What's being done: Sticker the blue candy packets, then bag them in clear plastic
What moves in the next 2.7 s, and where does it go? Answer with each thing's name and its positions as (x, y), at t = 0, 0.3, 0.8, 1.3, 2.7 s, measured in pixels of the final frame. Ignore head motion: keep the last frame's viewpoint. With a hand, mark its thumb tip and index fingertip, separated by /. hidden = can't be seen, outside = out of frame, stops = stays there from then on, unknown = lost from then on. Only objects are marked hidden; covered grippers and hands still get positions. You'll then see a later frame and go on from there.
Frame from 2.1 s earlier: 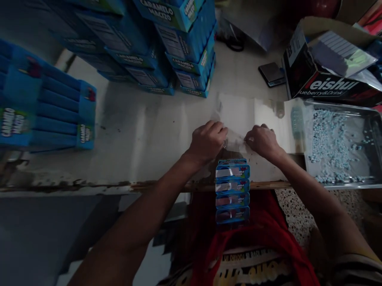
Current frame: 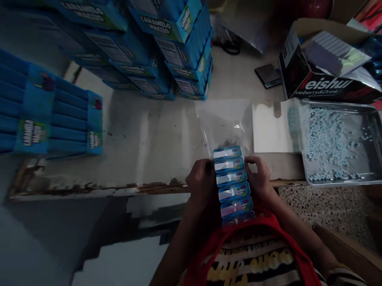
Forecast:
tray of blue candy packets: (233, 186) (232, 185) (237, 186) (235, 170) (246, 72)
clear plastic bag: (226, 133) (221, 138) (234, 179) (234, 167) (246, 72)
left hand: (214, 165)/(213, 166) (216, 175)/(216, 174) unknown
right hand: (247, 163)/(244, 163) (249, 175)/(244, 178) (261, 226)/(264, 219) (250, 208)/(249, 186) (257, 60)/(257, 61)

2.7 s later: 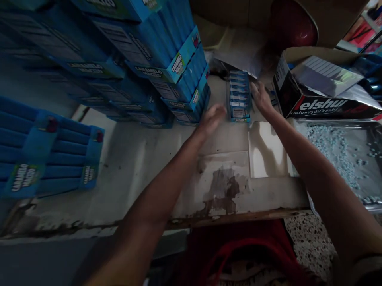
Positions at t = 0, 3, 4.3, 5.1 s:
tray of blue candy packets: hidden (216, 234) (216, 234) (223, 235)
clear plastic bag: hidden (204, 156) (195, 174) (209, 160)
right hand: (250, 86)/(251, 86) (213, 166)/(218, 166) (227, 189)/(226, 194) (234, 215)/(227, 216)

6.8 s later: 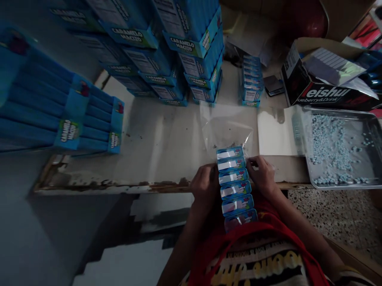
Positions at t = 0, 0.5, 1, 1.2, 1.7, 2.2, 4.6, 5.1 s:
tray of blue candy packets: (236, 188) (234, 188) (234, 188) (236, 192) (237, 182) (242, 185) (260, 58) (260, 58)
tray of blue candy packets: (190, 24) (190, 24) (190, 24) (190, 24) (190, 24) (190, 24) (189, 5) (191, 99)
clear plastic bag: (229, 135) (226, 139) (222, 141) (225, 147) (237, 180) (242, 183) (260, 58) (260, 58)
left hand: (216, 167)/(216, 165) (207, 163)/(206, 166) (214, 171)/(213, 177) (223, 182)/(220, 186) (229, 222)/(226, 215) (220, 222)/(217, 185) (216, 40)/outside unknown
right hand: (248, 161)/(248, 162) (245, 165)/(242, 166) (246, 166)/(244, 168) (251, 178)/(250, 182) (265, 222)/(266, 217) (270, 186)/(262, 172) unknown

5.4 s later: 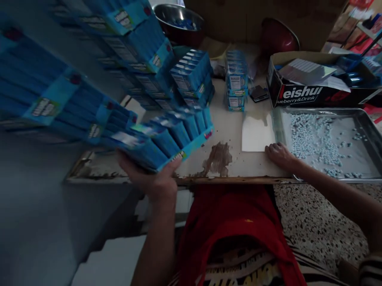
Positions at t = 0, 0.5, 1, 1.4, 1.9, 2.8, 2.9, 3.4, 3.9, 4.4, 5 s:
tray of blue candy packets: (167, 139) (200, 172) (205, 187) (213, 189) (213, 189) (191, 185) (192, 186) (200, 188) (204, 191) (217, 186) (218, 186)
clear plastic bag: hidden (260, 132) (226, 118) (204, 137) (214, 141) (201, 137) (202, 138) (193, 139) (197, 137) (218, 132) (218, 136)
left hand: (182, 155)/(122, 139) (177, 187)/(191, 181) (202, 222)/(208, 194) (173, 196)/(183, 183) (195, 158)/(198, 161) (174, 164)/(172, 164) (173, 167)/(169, 167) (179, 169)/(175, 171) (191, 179)/(194, 182) (199, 172)/(201, 176) (202, 178)/(201, 182)
right hand: (272, 152)/(270, 152) (270, 147)/(272, 146) (223, 127)/(222, 130) (200, 147)/(201, 148) (218, 153)/(217, 155) (201, 162)/(198, 162) (204, 165)/(200, 164) (209, 167)/(207, 170) (217, 171)/(211, 173) (231, 178)/(226, 180) (233, 172)/(233, 179)

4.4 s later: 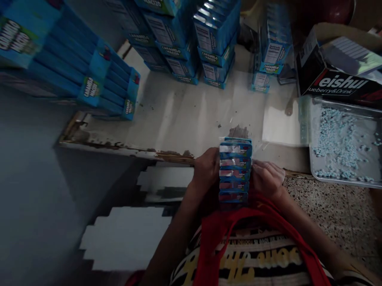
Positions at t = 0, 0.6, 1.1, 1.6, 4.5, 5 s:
tray of blue candy packets: (235, 172) (233, 172) (237, 172) (247, 154) (288, 10) (288, 10)
tray of blue candy packets: (216, 30) (216, 30) (216, 30) (216, 30) (215, 24) (205, 141)
clear plastic bag: (239, 115) (236, 119) (235, 154) (246, 153) (290, 9) (290, 9)
left hand: (220, 156)/(220, 161) (218, 162)/(216, 165) (222, 198)/(225, 192) (240, 191)/(229, 169) (227, 54)/(186, 23) (213, 164)/(180, 152)
right hand: (255, 168)/(250, 169) (253, 161)/(252, 168) (262, 194)/(265, 204) (253, 192)/(258, 173) (288, 146)/(281, 147) (282, 136)/(294, 135)

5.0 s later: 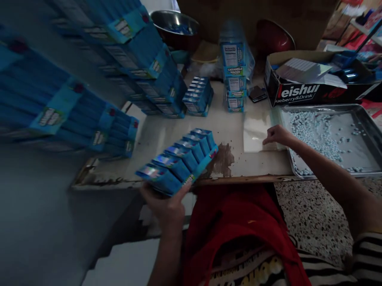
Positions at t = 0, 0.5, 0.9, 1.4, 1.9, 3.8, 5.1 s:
tray of blue candy packets: (179, 161) (202, 176) (209, 192) (203, 186) (203, 186) (207, 188) (219, 167)
clear plastic bag: (259, 131) (237, 119) (215, 128) (208, 134) (201, 142) (188, 138) (217, 166)
left hand: (192, 181)/(161, 175) (190, 204)/(196, 194) (200, 229)/(208, 205) (197, 151)/(198, 154) (193, 160)/(193, 166) (189, 169)/(187, 167) (216, 200)/(215, 188)
right hand: (260, 143)/(271, 140) (228, 129)/(232, 130) (214, 147)/(217, 149) (207, 155)/(212, 152) (223, 158)/(224, 161) (215, 163)/(214, 166) (232, 207)/(230, 180)

